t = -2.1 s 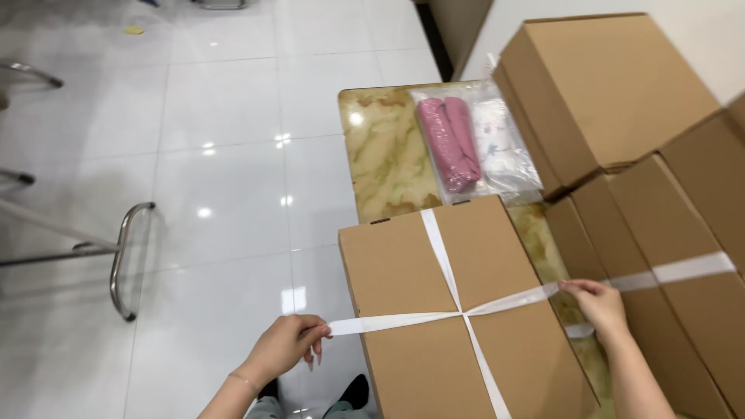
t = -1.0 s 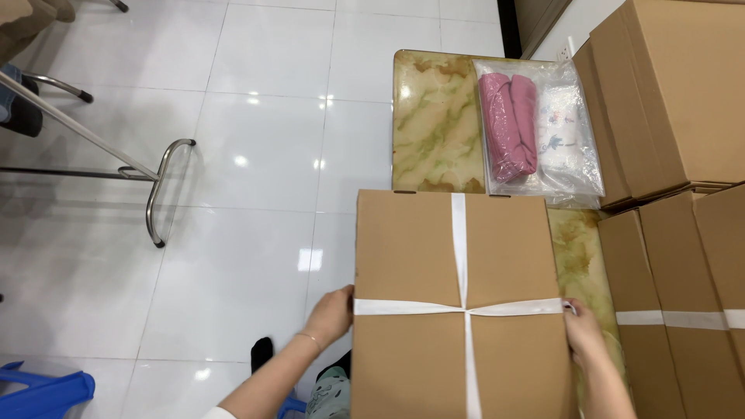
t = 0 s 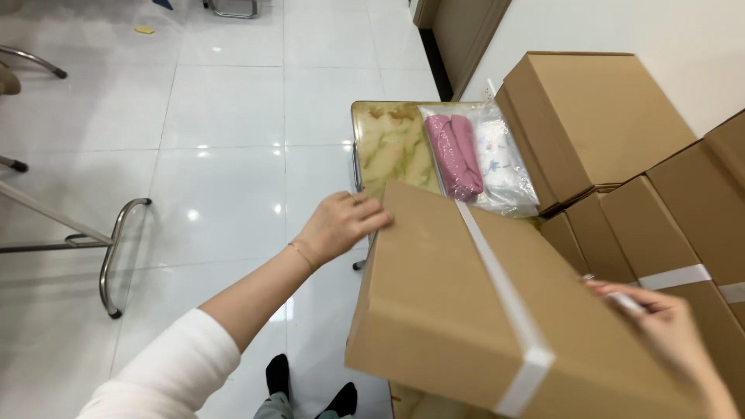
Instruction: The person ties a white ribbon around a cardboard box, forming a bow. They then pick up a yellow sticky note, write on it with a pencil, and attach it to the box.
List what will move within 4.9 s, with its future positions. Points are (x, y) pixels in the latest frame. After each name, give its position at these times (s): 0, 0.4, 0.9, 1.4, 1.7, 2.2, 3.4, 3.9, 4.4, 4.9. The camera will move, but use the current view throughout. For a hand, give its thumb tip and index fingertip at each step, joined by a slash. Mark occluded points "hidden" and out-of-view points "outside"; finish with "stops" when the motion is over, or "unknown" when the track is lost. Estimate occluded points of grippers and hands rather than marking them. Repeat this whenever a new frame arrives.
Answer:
flat brown cardboard gift box: (501, 308) (453, 318) stops
white ribbon: (512, 303) (452, 309) (449, 309) (457, 318) (454, 317) (458, 304) (512, 290) (456, 308) (454, 311) (460, 311)
left hand: (367, 207)/(384, 219) (325, 262)/(341, 263) (265, 261)/(281, 254) (291, 204)/(291, 181) (417, 166)/(443, 155) (603, 246)/(618, 257) (730, 321)/(674, 322) (415, 288)/(412, 296) (449, 308)/(440, 297) (467, 321)/(452, 301)
right hand: (605, 294)/(594, 292) (560, 353)/(555, 342) (627, 379)/(635, 376) (667, 357)/(693, 350) (637, 306)/(641, 283) (504, 268)/(517, 246) (663, 367)/(680, 364) (508, 349)/(508, 344) (476, 321)/(476, 313) (473, 314)/(473, 312)

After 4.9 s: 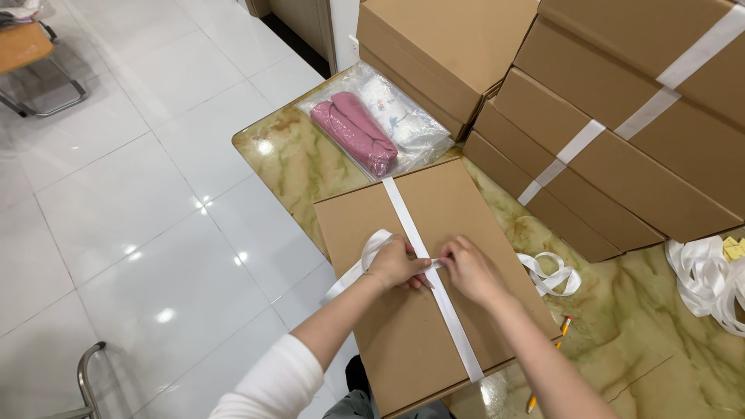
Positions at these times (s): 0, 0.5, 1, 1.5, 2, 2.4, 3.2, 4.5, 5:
white ribbon: (431, 267) (417, 249) (419, 258) (412, 259) (416, 258) (421, 262) (426, 295) (428, 282) (429, 272)
left hand: (439, 274)/(419, 263) (394, 235)/(398, 232) (455, 290)/(447, 252) (480, 277)/(465, 242) (533, 266)/(536, 298) (461, 302)/(471, 318) (394, 310)/(394, 320) (278, 312)/(268, 311) (292, 324)/(286, 317)
right hand: (443, 261)/(443, 259) (556, 225)/(552, 224) (580, 218)/(587, 205) (532, 275)/(538, 265) (572, 294)/(577, 307) (461, 346)/(467, 329) (452, 292)/(453, 296) (506, 241)/(508, 248) (505, 241)/(508, 238)

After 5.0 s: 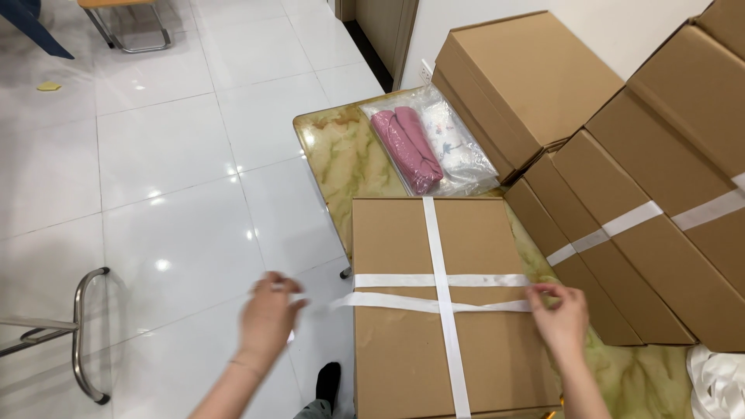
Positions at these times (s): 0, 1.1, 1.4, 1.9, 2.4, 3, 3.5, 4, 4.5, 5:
white ribbon: (445, 298) (447, 292) (445, 289) (448, 286) (456, 283) (452, 282) (448, 280) (448, 281) (451, 283) (462, 275)
left hand: (304, 302)/(300, 294) (393, 295)/(388, 300) (367, 289)/(373, 281) (367, 273)/(365, 274) (483, 232)/(478, 228) (431, 245)/(431, 243) (379, 315)/(353, 277) (373, 317)/(351, 276) (397, 277)/(412, 273) (490, 249)/(478, 282)
right hand: (530, 291)/(534, 290) (491, 326)/(466, 311) (533, 270)/(535, 297) (575, 298)/(565, 293) (458, 259)/(455, 267) (466, 272)/(464, 286) (476, 264)/(473, 282) (479, 262)/(476, 279) (486, 273)/(483, 289) (494, 280)/(494, 287)

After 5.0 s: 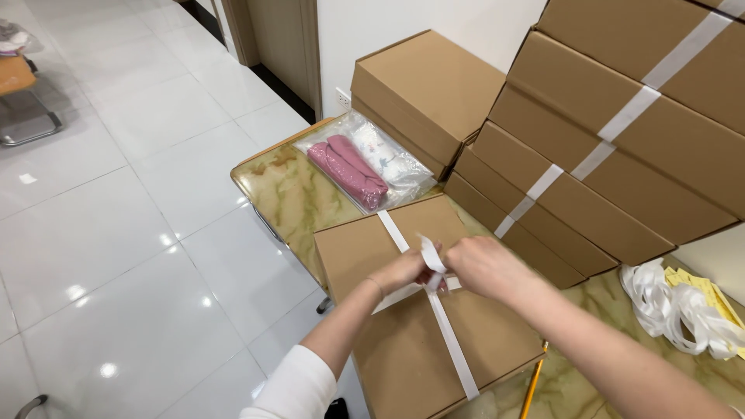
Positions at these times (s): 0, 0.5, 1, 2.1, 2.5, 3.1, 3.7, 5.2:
white ribbon: (433, 274) (421, 275) (423, 288) (421, 291) (421, 289) (426, 277) (426, 278) (422, 282)
left hand: (449, 242)/(448, 275) (381, 254)/(386, 256) (311, 317)/(322, 322) (410, 316)/(390, 303) (413, 283)/(391, 303) (423, 269)/(429, 265) (427, 275)/(405, 266) (416, 272)/(418, 280)
right hand: (461, 269)/(463, 275) (466, 266)/(460, 260) (476, 268)/(480, 269) (456, 307)/(471, 302) (466, 283)/(456, 282) (433, 268)/(430, 263) (444, 259)/(436, 278) (425, 279)/(439, 288)

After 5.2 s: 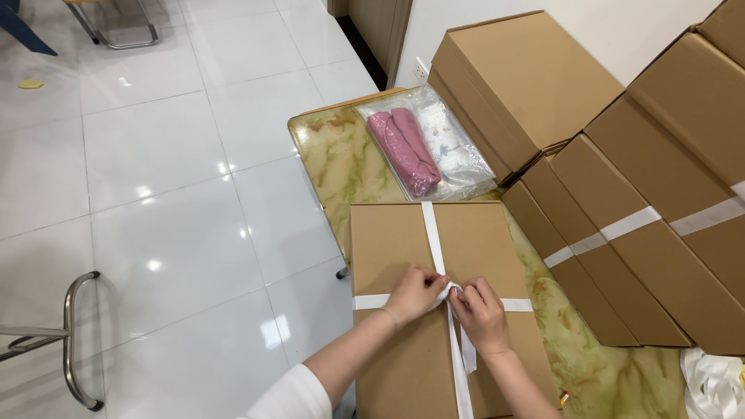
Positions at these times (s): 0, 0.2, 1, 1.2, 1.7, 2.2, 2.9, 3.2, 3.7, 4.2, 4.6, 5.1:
left hand: (446, 277)/(446, 286) (443, 280)/(436, 292) (398, 291)/(395, 292) (415, 306)/(395, 293) (403, 307)/(398, 306) (409, 316)/(400, 306) (380, 354)/(376, 356) (398, 286)/(401, 295) (346, 331)/(340, 325) (410, 350)/(419, 325) outside outside
right hand: (454, 289)/(466, 302) (456, 291)/(467, 302) (472, 295)/(485, 307) (483, 320)/(507, 306) (489, 281)/(487, 279) (486, 335)/(483, 333) (542, 352)/(538, 346) (503, 309)/(500, 303) (556, 382)/(555, 378) outside outside outside

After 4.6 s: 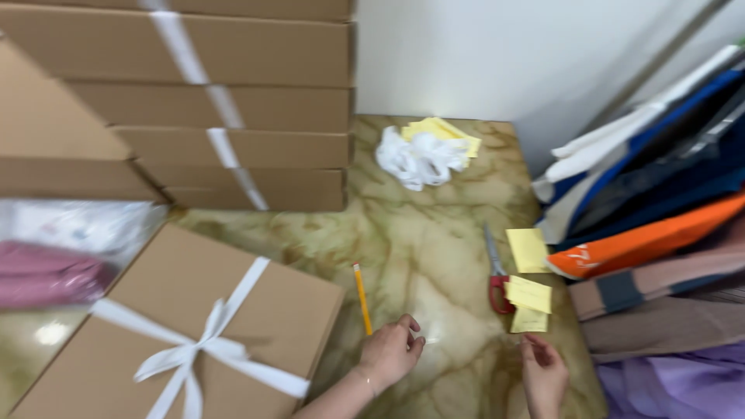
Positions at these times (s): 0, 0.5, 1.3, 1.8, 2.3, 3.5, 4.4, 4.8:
yellow sticky note with handwriting: (530, 293) (522, 292) (522, 270) (502, 277) (368, 298) outside outside outside
pair of yellow sticky notes: (530, 320) (521, 318) (478, 299) (445, 306) (424, 331) stops
left hand: (421, 340)/(415, 333) (496, 294)/(487, 293) (484, 289)/(470, 283) (436, 299)/(431, 252) (336, 295)/(365, 305) outside outside outside
right hand: (525, 339)/(526, 335) (534, 292)/(540, 300) (534, 282)/(525, 296) (527, 274)/(534, 266) (396, 316)/(383, 315) outside/(200, 355) outside/(198, 395) outside

